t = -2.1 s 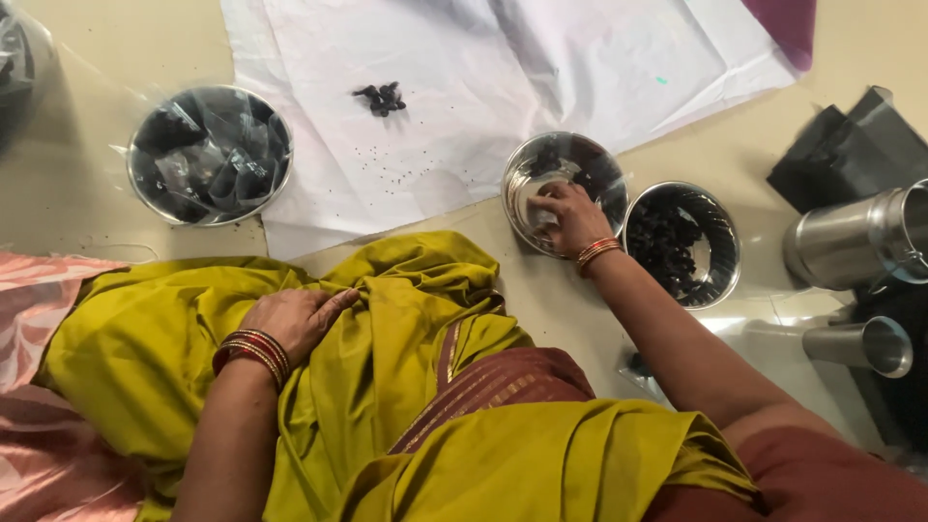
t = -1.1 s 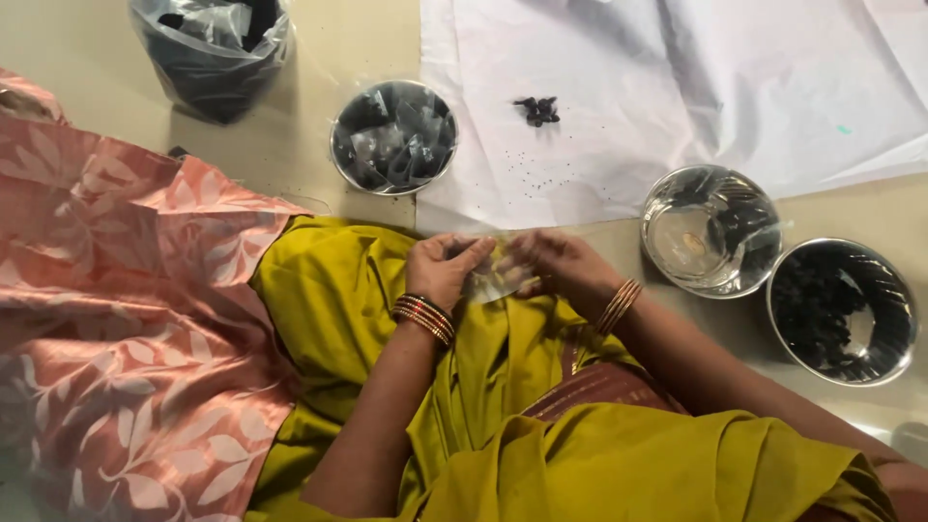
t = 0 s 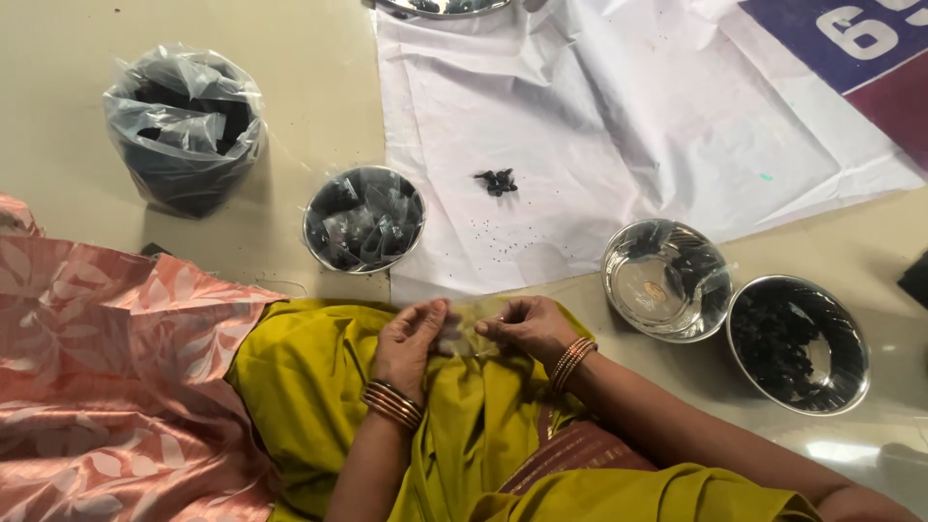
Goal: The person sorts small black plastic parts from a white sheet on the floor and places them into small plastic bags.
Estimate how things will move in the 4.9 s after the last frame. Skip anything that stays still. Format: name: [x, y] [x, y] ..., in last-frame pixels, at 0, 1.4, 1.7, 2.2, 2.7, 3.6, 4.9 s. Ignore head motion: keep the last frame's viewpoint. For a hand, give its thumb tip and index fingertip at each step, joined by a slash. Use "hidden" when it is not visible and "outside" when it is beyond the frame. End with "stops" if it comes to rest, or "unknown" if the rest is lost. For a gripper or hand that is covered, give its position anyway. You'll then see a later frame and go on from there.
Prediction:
small clear plastic bag: [463, 331] [495, 352] [503, 352] [483, 348] [481, 347] [478, 338] [449, 277]
bunch of small black plastic parts: [496, 181] [496, 181] [496, 181] [496, 181] [496, 181] [496, 181] [531, 197]
left hand: [439, 309]/[441, 304] [487, 346]/[480, 331] [496, 351]/[489, 333] [495, 368]/[466, 294] [482, 364]/[470, 280] [493, 350]/[482, 305] [477, 277]/[464, 289]
right hand: [484, 324]/[495, 328] [486, 340]/[489, 339] [488, 360]/[477, 334] [482, 336]/[478, 306] [471, 341]/[468, 324] [471, 322]/[474, 306] [547, 205]/[545, 194]

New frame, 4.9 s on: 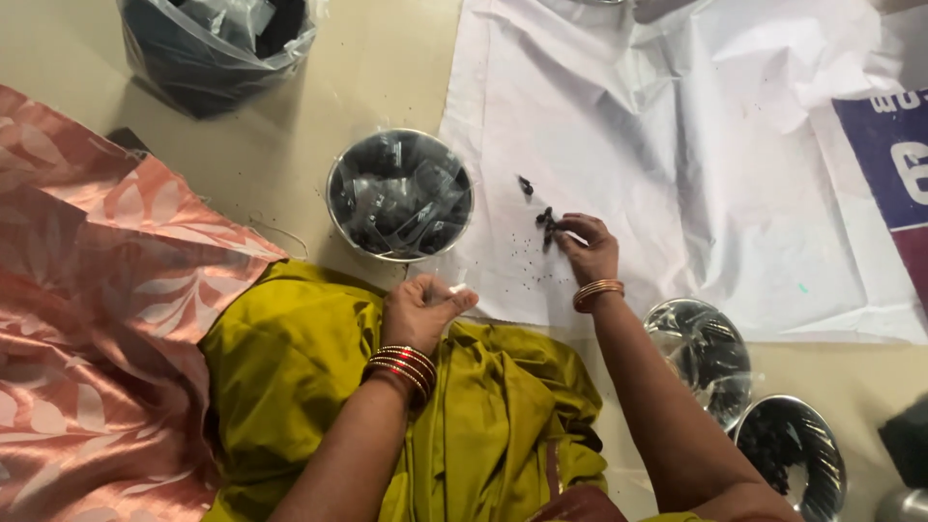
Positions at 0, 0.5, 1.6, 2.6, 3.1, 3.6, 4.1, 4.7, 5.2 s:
bunch of small black plastic parts: [547, 222] [548, 235] [547, 233] [543, 223] [540, 226] [544, 242] [544, 242] [537, 246] [542, 250]
right hand: [557, 234]/[560, 222] [599, 244]/[603, 237] [556, 240]/[567, 231] [584, 251]/[585, 249] [536, 247]/[543, 243] [589, 253]/[584, 234] [602, 255]/[596, 241] [578, 236]/[560, 223] [594, 262]/[585, 246]

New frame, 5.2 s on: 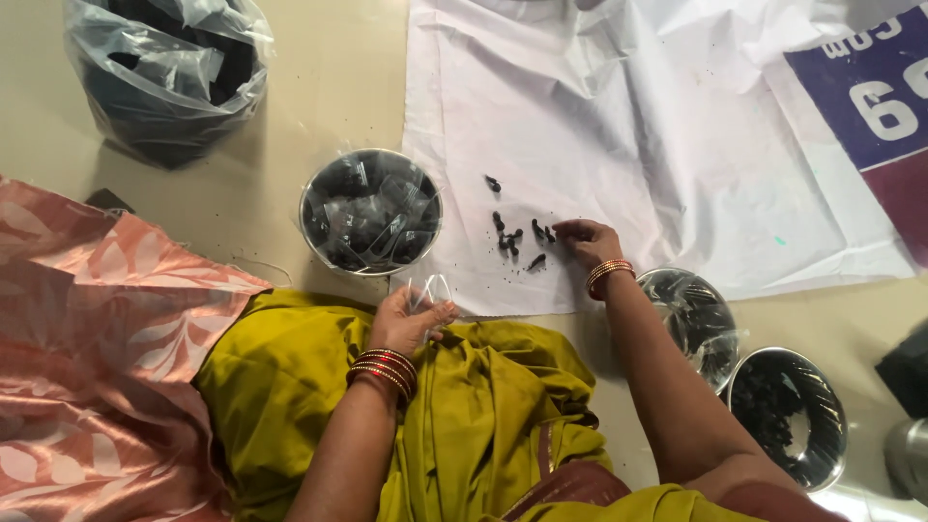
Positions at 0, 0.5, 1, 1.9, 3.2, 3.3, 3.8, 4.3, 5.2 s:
small clear plastic bag: [428, 294] [426, 294] [428, 293] [423, 295] [423, 297] [425, 296] [408, 287] [394, 290] [392, 295]
left hand: [447, 303]/[431, 306] [448, 304]/[432, 307] [449, 303]/[432, 305] [444, 302]/[428, 304] [445, 306]/[430, 306] [444, 307]/[431, 307] [429, 295]/[424, 295] [411, 298]/[400, 297] [417, 306]/[408, 294]
right hand: [570, 240]/[558, 226] [523, 254]/[512, 232] [582, 237]/[568, 219] [561, 244]/[538, 227] [511, 210]/[487, 194] [508, 215]/[479, 193] [693, 285]/[683, 274] [709, 386]/[719, 370] [589, 273]/[586, 253]

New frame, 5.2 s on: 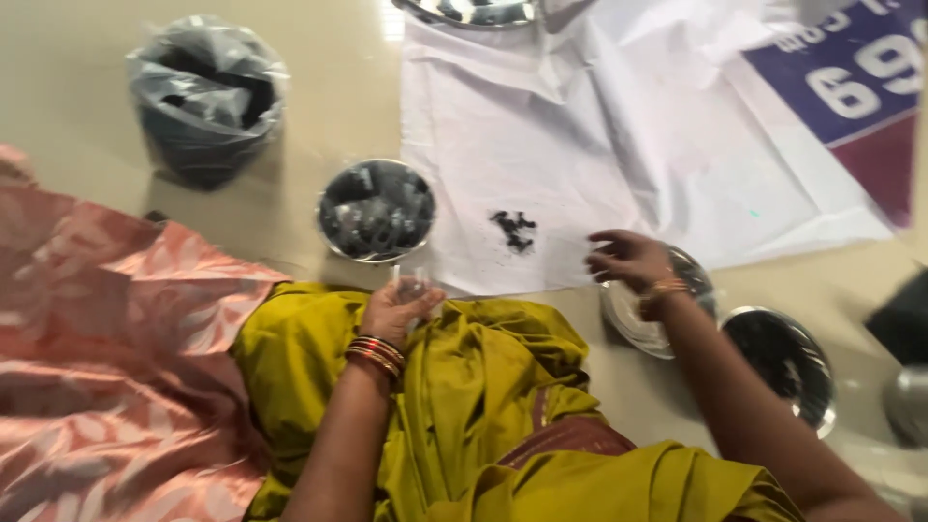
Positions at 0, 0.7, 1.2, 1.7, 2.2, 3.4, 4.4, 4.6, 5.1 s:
small clear plastic bag: [412, 286] [446, 292] [436, 289] [441, 281] [441, 283] [475, 291] [479, 278] stops
bunch of small black plastic parts: [513, 229] [508, 230] [504, 231] [576, 195] hidden hidden [487, 245] [472, 248] [459, 280]
left hand: [435, 294]/[426, 285] [470, 300]/[462, 290] [461, 296]/[454, 289] [461, 295]/[456, 280] [466, 302]/[447, 272] [481, 303]/[475, 279] [498, 310]/[481, 275] [504, 314]/[488, 273] [501, 315]/[490, 273]
right hand: [595, 256]/[592, 239] [502, 249]/[501, 223] [507, 228]/[510, 219] [575, 171]/[574, 183] [500, 221]/[502, 245] [488, 314]/[468, 295] [517, 211]/[508, 221] [510, 216]/[496, 227] [505, 215]/[482, 223]

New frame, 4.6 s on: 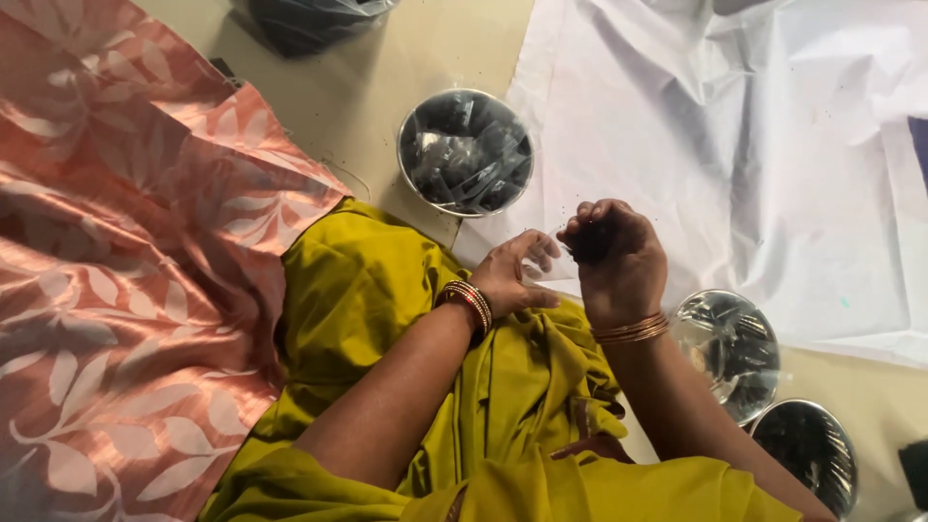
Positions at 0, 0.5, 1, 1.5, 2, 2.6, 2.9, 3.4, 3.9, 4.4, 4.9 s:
small clear plastic bag: [542, 262] [540, 263] [542, 261] [552, 264] [546, 254] [532, 261] [533, 253] [530, 262] [550, 247] [688, 301] hidden
bunch of small black plastic parts: [594, 239] [539, 264] [536, 262] [549, 267] [544, 264] hidden hidden hidden [549, 249] [686, 304] hidden
left hand: [556, 307]/[551, 257] [557, 308]/[556, 259] [551, 291]/[562, 243] [534, 253]/[547, 252] [529, 247]/[537, 259] [520, 266]/[529, 254] [521, 257]/[525, 253] [513, 269]/[518, 262] [530, 261]/[538, 217] [499, 251]/[499, 237] [492, 255]/[492, 241]
right hand: [620, 210]/[601, 217] [624, 209]/[593, 208] [568, 280]/[571, 251] [556, 284]/[569, 250] [567, 264]/[581, 254] [560, 269]/[567, 265] [560, 266]/[566, 260] [558, 275]/[562, 269] [588, 282]/[579, 251] [700, 311]/[699, 307] [635, 261]/[639, 243]

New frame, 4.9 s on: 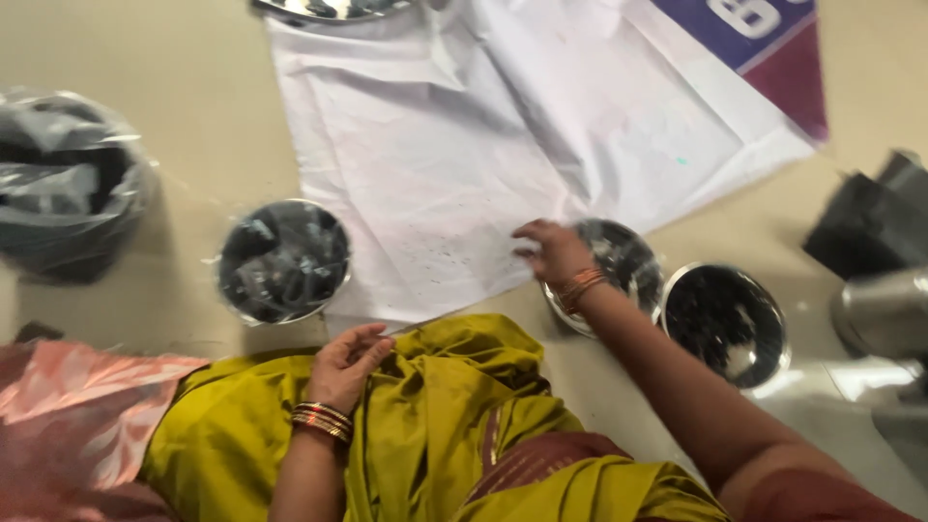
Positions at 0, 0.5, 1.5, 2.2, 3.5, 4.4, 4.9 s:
small clear plastic bag: hidden hidden [367, 332] [389, 356] [389, 350] [405, 350] [409, 349]
left hand: [383, 344]/[381, 327] [384, 351]/[384, 335] [348, 338]/[349, 333] [372, 345]/[360, 319] [381, 335]/[378, 358] [409, 372]/[400, 367] [405, 372]/[401, 361]
right hand: [518, 258]/[512, 239] [482, 261]/[485, 221] [385, 333]/[381, 305] [407, 342]/[410, 345] [391, 347]/[392, 358] [402, 356]/[396, 341] [415, 351]/[406, 328]

